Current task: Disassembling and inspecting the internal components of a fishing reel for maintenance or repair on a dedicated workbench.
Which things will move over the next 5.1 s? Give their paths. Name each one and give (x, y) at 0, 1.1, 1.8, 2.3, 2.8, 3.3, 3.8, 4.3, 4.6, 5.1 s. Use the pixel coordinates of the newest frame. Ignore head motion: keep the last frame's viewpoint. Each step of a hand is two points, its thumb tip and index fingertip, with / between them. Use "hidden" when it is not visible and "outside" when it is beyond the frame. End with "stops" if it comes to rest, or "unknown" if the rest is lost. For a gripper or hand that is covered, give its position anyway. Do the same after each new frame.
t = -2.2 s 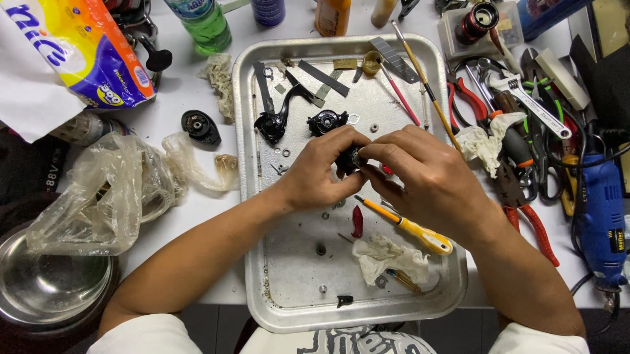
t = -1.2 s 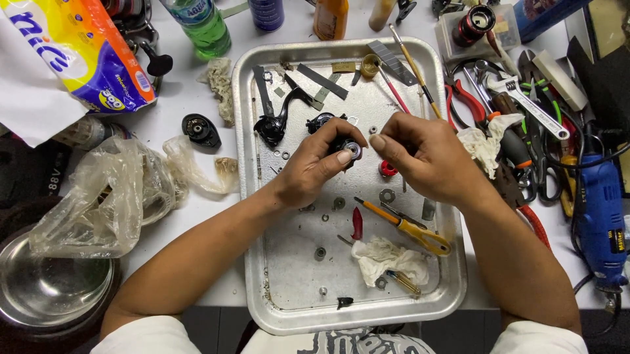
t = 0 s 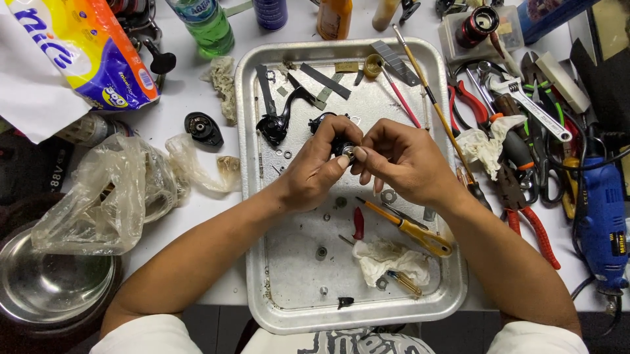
black fishing reel body: (343, 149) (343, 155) (344, 153) (344, 151) (342, 170) (350, 153) (335, 139) (343, 149) (343, 152) (347, 153)
round black and silver clutch bearing: (349, 153) (347, 155) (351, 155) (348, 142) (350, 166) (363, 158) (336, 129) (345, 141) (346, 144) (352, 153)
left hand: (348, 162)/(361, 145) (337, 150)/(355, 141) (338, 153)/(357, 140) (337, 138)/(351, 123) (346, 154)/(355, 142) (358, 165)/(361, 143) (330, 130)/(349, 125) (341, 140)/(362, 131) (342, 145)/(364, 135) (348, 152)/(370, 142)
right hand: (356, 156)/(359, 157) (353, 157)/(356, 158) (354, 158)/(360, 159) (392, 141)/(388, 125) (350, 188)/(352, 152) (352, 168)/(368, 147) (407, 151)/(400, 123) (401, 203)/(397, 187) (398, 207)/(395, 191) (395, 207)/(393, 199)

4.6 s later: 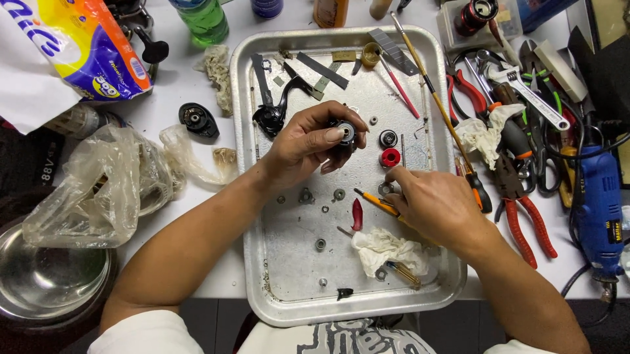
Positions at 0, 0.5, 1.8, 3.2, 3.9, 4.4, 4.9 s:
black fishing reel body: (341, 141) (345, 142) (356, 159) (359, 180) stops
toothed metal washer: (387, 188) hidden (369, 164) (376, 193) stops
left hand: (340, 133)/(361, 123) (346, 140)/(367, 130) (355, 171)/(377, 157) (358, 193)/(371, 187) (357, 191)/(381, 182) stops
right hand: (396, 197)/(392, 182) (393, 198)/(390, 189) (379, 161)/(371, 135) (370, 206)/(369, 171) (396, 177)/(396, 154) (365, 202)/(364, 176) (366, 204)/(366, 180)

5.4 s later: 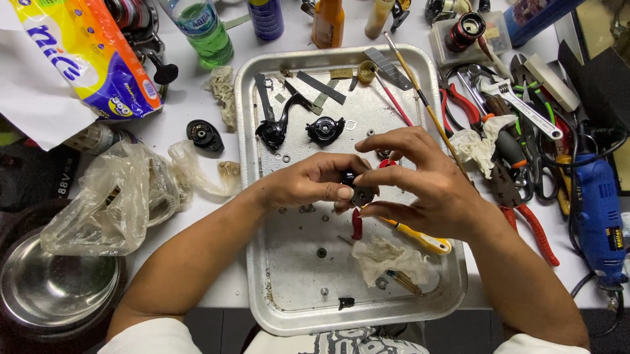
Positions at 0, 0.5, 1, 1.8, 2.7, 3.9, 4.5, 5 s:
black fishing reel body: (352, 184) (350, 183) (353, 188) (338, 135) (327, 121) (354, 161) stops
toothed metal washer: (362, 195) (356, 193) (361, 199) (353, 135) (338, 119) (370, 163) hidden hidden
left hand: (350, 193)/(366, 190) (343, 190)/(367, 189) (351, 199)/(373, 197) (347, 146)/(357, 131) (332, 126)/(343, 109) (365, 171)/(376, 157) (365, 170)/(375, 154) (365, 168)/(372, 150)
right hand: (362, 212)/(358, 180) (407, 154)/(407, 133) (413, 144)/(417, 130) (417, 137)/(418, 120) (434, 189)/(439, 179) (399, 166)/(402, 157) (371, 163)/(376, 156) (372, 161)/(375, 155)

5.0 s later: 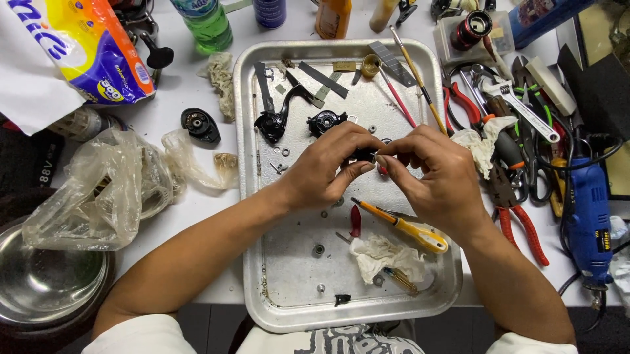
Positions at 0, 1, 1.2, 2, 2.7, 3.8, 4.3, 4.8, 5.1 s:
left hand: (372, 166)/(380, 148) (371, 156)/(381, 138) (370, 158)/(380, 138) (370, 156)/(380, 136) (370, 154)/(379, 135) (372, 161)/(382, 142) (373, 161)/(382, 143) (374, 162)/(384, 143) (374, 164)/(386, 146)

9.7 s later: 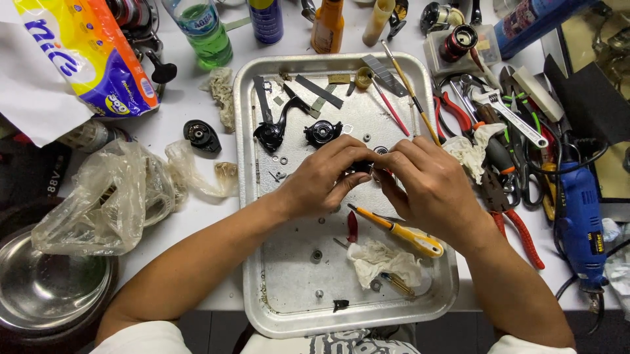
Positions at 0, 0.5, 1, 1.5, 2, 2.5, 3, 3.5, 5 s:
black fishing reel body: (359, 167) (349, 155) (351, 161) (350, 160) (350, 160) (342, 152) (343, 158) (341, 176) (346, 185)
toothed metal washer: hidden (366, 156) (369, 165) (370, 169) (373, 168) (390, 189) hidden hidden (384, 197)
round black and silver clutch bearing: hidden hidden hidden hidden hidden (357, 157) (357, 168) (351, 181) (327, 139)
left hand: (371, 174)/(381, 157) (362, 163)/(372, 147) (362, 171)/(378, 152) (361, 174)/(372, 136) (362, 174)/(373, 139) (353, 158)/(362, 141) (354, 167)/(365, 133) (344, 181)/(370, 132) (327, 139)/(338, 109)
right hand: (378, 169)/(375, 165) (418, 176)/(422, 170) (412, 168)/(407, 159) (361, 182)/(373, 157) (368, 178)/(376, 154) (390, 199)/(387, 181) (368, 190)/(368, 161) (343, 187)/(334, 165) (401, 190)/(407, 164)

